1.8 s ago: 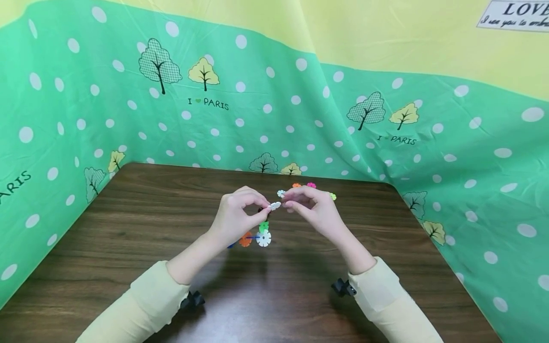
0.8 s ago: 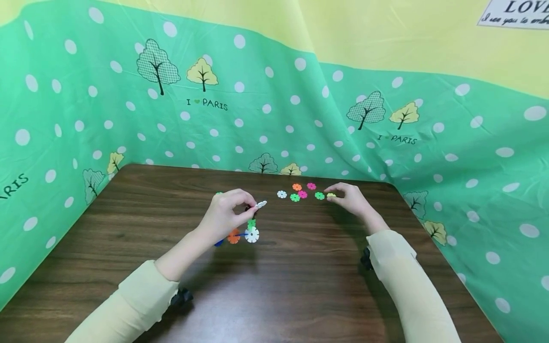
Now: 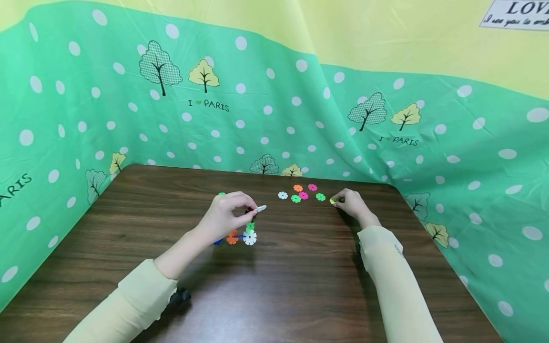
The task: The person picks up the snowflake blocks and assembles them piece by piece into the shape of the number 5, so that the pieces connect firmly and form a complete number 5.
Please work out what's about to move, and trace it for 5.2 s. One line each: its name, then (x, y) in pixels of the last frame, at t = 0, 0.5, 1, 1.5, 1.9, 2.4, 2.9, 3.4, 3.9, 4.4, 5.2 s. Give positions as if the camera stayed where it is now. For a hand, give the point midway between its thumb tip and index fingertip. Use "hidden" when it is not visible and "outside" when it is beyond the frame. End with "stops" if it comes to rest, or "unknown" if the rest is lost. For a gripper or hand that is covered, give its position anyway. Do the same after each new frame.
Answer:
yellow snowflake block: (334, 201) (336, 203) (333, 199) (320, 189) (307, 190) (290, 200) (284, 205) (282, 205) (281, 208) stops
left hand: (264, 213) (264, 213) (262, 212) (264, 208) (269, 208) (273, 209) (275, 211) stops
right hand: (343, 203) (344, 204) (341, 198) (328, 188) (313, 188) (296, 196) (288, 202) (287, 202) stops

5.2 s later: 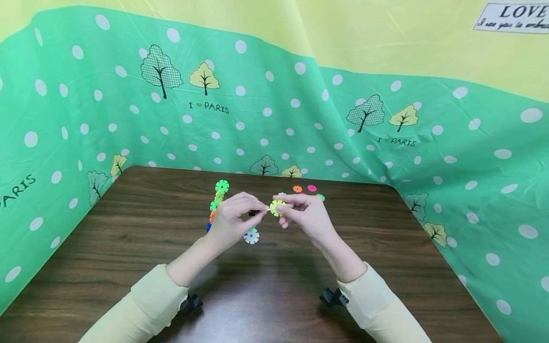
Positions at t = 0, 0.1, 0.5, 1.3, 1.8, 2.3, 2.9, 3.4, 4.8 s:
multicolored snowflake block assembly: (250, 234) (252, 233) (263, 238) (268, 238) (265, 238) (263, 237) (262, 237) (263, 238) (267, 234)
yellow snowflake block: (277, 208) (277, 205) (276, 203) (268, 204) (263, 203) (260, 204) (259, 204) (261, 203) (263, 200)
green snowflake block: (321, 197) (321, 197) (321, 197) (321, 197) (321, 197) (321, 197) (319, 196) (321, 198) (305, 184)
left hand: (274, 213) (274, 211) (276, 206) (270, 204) (266, 204) (263, 204) (262, 204) (263, 204) (265, 201)
right hand: (284, 204) (284, 201) (285, 201) (293, 196) (309, 194) (322, 198) (328, 197) (330, 201) (317, 188)

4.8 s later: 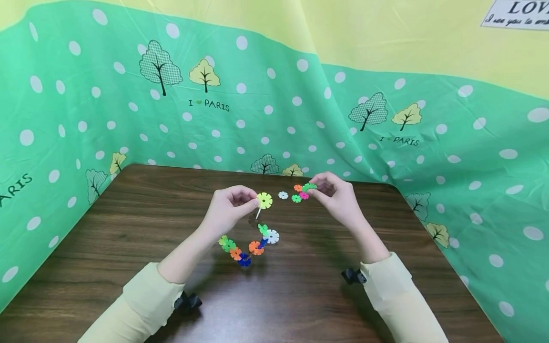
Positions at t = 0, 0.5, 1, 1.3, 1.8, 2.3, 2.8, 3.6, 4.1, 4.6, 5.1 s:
multicolored snowflake block assembly: (268, 235) (270, 237) (271, 240) (272, 241) (270, 244) (277, 237) (279, 235) (273, 235) (268, 237) stops
yellow snowflake block: (264, 200) (268, 201) (270, 202) (269, 204) (270, 208) (268, 206) (265, 204) (257, 200) (251, 202) stops
green snowflake block: (309, 188) (294, 194) (279, 201) (279, 202) (278, 206) (277, 203) (275, 202) (269, 197) (263, 198) stops
left hand: (266, 201) (269, 201) (271, 202) (272, 204) (273, 208) (270, 207) (281, 205) (273, 203) (266, 204) stops
right hand: (319, 188) (303, 196) (292, 202) (290, 203) (290, 206) (289, 201) (290, 199) (304, 190) (307, 192) (303, 196) (305, 200)

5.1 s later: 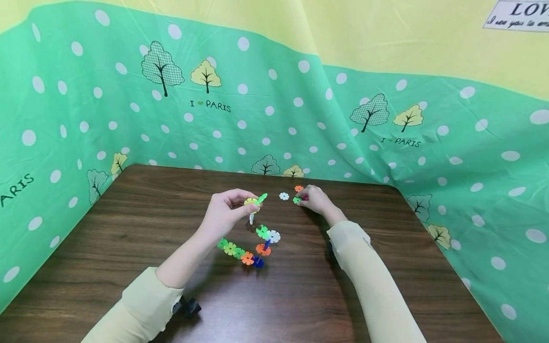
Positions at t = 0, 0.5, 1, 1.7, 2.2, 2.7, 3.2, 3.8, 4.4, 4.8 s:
multicolored snowflake block assembly: (269, 235) (271, 230) (273, 232) (274, 230) (277, 232) (278, 234) (277, 234) (283, 233) (281, 235) (280, 236)
yellow snowflake block: (252, 203) (253, 203) (255, 202) (256, 201) (259, 201) (261, 203) (260, 204) (262, 207) (259, 212) (256, 215)
green snowflake block: (297, 200) (300, 201) (303, 195) (300, 188) (293, 192) (283, 195) (279, 196) (277, 195) (272, 199) (269, 199)
right hand: (306, 201) (309, 201) (313, 194) (310, 187) (304, 189) (295, 191) (290, 193) (286, 190) (283, 194) (293, 186)

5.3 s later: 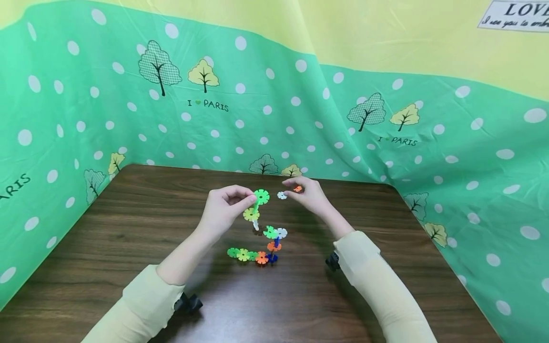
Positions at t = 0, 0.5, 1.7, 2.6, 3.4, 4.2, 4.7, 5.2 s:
right hand: (292, 189) (292, 192) (295, 200) (297, 186) (292, 194) (285, 198) stops

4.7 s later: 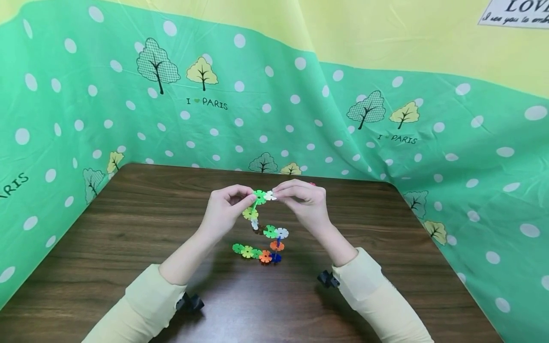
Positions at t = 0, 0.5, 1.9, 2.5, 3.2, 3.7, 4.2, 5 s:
pink snowflake block: (303, 195) (303, 195) (303, 195) (303, 195) (303, 195) (307, 197) (308, 191) (304, 180)
right hand: (284, 198) (283, 195) (301, 186) (314, 189) (312, 195) (314, 198) (319, 191) (314, 180)

